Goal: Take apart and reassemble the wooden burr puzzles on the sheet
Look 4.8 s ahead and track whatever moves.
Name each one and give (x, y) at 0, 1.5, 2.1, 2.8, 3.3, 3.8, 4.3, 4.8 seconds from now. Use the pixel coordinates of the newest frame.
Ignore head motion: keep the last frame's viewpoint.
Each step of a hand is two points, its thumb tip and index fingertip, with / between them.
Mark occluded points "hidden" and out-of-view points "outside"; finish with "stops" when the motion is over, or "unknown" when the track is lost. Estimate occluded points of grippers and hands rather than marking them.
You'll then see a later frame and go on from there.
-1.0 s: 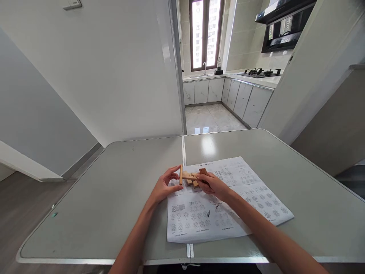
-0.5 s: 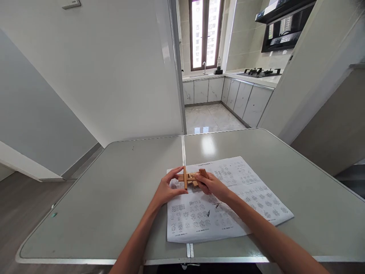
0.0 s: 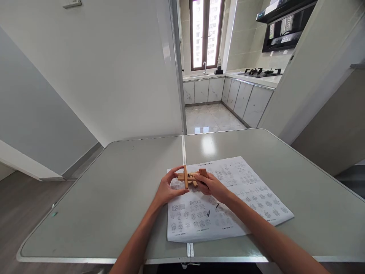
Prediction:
dark wooden cross burr puzzle: (186, 177) (184, 179) (186, 188) (186, 187) (185, 189) stops
dark notched wooden slat: (203, 172) (205, 184) (209, 178) (201, 184) (189, 175) (188, 180) (184, 184) (183, 186)
left hand: (189, 191)/(184, 167) (181, 172)/(184, 180) (184, 175)/(183, 185) (184, 174)/(182, 184) (181, 174)/(186, 179) (183, 177)/(185, 184) stops
right hand: (195, 174)/(202, 183) (206, 163)/(204, 177) (207, 162)/(207, 176) (199, 168)/(194, 174) (196, 174)/(192, 174) (195, 179)/(192, 178) (193, 184)/(190, 183) (193, 188)/(191, 186)

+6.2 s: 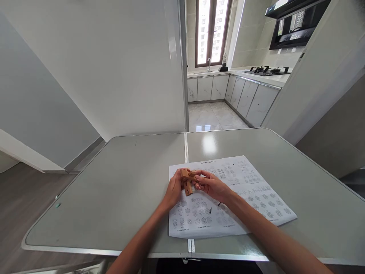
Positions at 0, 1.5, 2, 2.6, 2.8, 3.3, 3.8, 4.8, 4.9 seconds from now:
dark wooden cross burr puzzle: (188, 180) (187, 182) (187, 187) (185, 185) (195, 163) (232, 155) (242, 157) stops
left hand: (181, 170)/(191, 172) (187, 172)/(184, 179) (185, 172)/(187, 181) (184, 170)/(191, 181) (179, 165)/(186, 171) (186, 170)/(187, 175) (191, 174)/(190, 180) (192, 183)/(193, 171) (192, 183)/(193, 172)
right hand: (196, 176)/(194, 176) (194, 180)/(193, 179) (194, 184)/(193, 182) (193, 188)/(196, 195) (201, 170)/(200, 175) (225, 155)/(227, 156) (234, 154)/(235, 159) (196, 186)/(192, 168) (197, 186)/(193, 169)

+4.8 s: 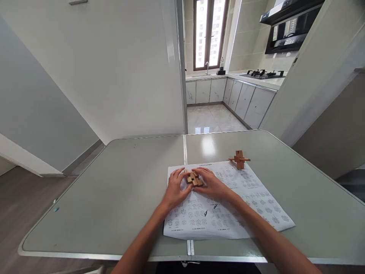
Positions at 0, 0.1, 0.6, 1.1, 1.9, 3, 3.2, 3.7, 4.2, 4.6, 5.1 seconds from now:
light wooden burr puzzle: (194, 180) (194, 180) (185, 172) (178, 176) (186, 182) (189, 174) (186, 171) (191, 178) (192, 184) stops
light notched wooden block: (198, 180) (198, 180) (201, 175) (214, 174) (195, 181) (196, 169) (201, 170) (196, 175) hidden hidden hidden
left hand: (190, 185)/(191, 173) (190, 186)/(191, 175) (186, 174)/(185, 167) (175, 166)/(180, 180) (185, 173)/(189, 175) (185, 173)/(191, 180) (181, 171)/(189, 177) (188, 175)/(191, 176) (190, 177)/(194, 182) (191, 179)/(197, 181) (190, 180)/(196, 179)
right hand: (195, 189)/(191, 171) (195, 188)/(191, 172) (198, 179)/(196, 168) (215, 158)/(209, 172) (197, 177)/(189, 183) (203, 171)/(198, 164) (207, 164)/(203, 159) (200, 170)/(197, 167) (193, 182)/(192, 179) stops

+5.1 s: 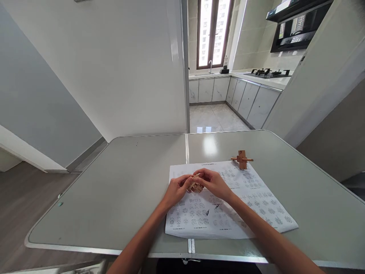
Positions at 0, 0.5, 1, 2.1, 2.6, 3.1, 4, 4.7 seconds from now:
light wooden burr puzzle: (196, 184) (191, 178) (190, 178) (180, 169) (189, 175) (190, 178) stops
light notched wooden block: (198, 182) (198, 182) (198, 182) (196, 168) (195, 175) hidden hidden hidden
left hand: (193, 178)/(198, 177) (200, 190)/(195, 173) (201, 191)/(196, 173) (188, 173)/(181, 164) (196, 182)/(190, 168) (199, 187)/(192, 169) (198, 186)/(189, 170) (199, 189)/(192, 171)
right hand: (195, 178)/(194, 177) (196, 175)/(197, 177) (196, 174)/(197, 177) (200, 171)/(197, 173) (194, 180)/(192, 184) (197, 173)/(188, 178) (197, 179)/(189, 175) (197, 177)/(189, 177)

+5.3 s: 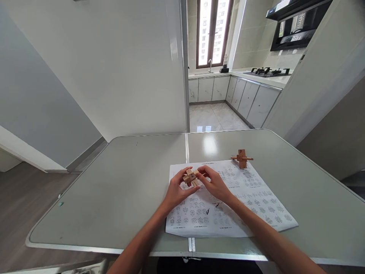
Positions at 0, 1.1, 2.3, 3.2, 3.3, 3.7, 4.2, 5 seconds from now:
light wooden burr puzzle: (190, 177) (231, 159) stops
left hand: (200, 187)/(193, 168) (190, 175)/(189, 171) (190, 176)/(191, 177) stops
right hand: (197, 173)/(196, 175) (219, 159)/(219, 161) (194, 184)/(193, 189) (193, 184)/(192, 188) (193, 184)/(193, 189) (193, 184)/(193, 189) (193, 184)/(193, 189) (225, 154)/(221, 164)

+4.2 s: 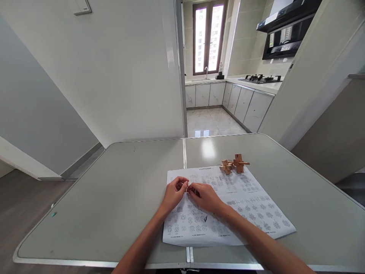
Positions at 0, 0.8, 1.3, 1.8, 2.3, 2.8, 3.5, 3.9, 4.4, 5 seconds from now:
dark wooden cross burr puzzle: (239, 163) (239, 163) (238, 160) (236, 159) (230, 158) (232, 157) (192, 173) (188, 179) stops
left hand: (188, 182)/(189, 183) (189, 182)/(189, 184) (189, 182)/(189, 184) (189, 182)/(189, 184) (189, 182)/(189, 184) (189, 182)/(189, 185) (188, 180)/(186, 173) (186, 185)/(191, 175) (190, 188)/(188, 171) (185, 187)/(186, 170)
right hand: (191, 191)/(191, 196) (222, 160)/(218, 170) (251, 161)/(245, 164) (246, 161)/(245, 163) (238, 160)/(242, 161) (235, 158)/(238, 160) (195, 180)/(195, 191) (192, 185)/(192, 197) (192, 184)/(196, 194) (191, 184)/(197, 195)

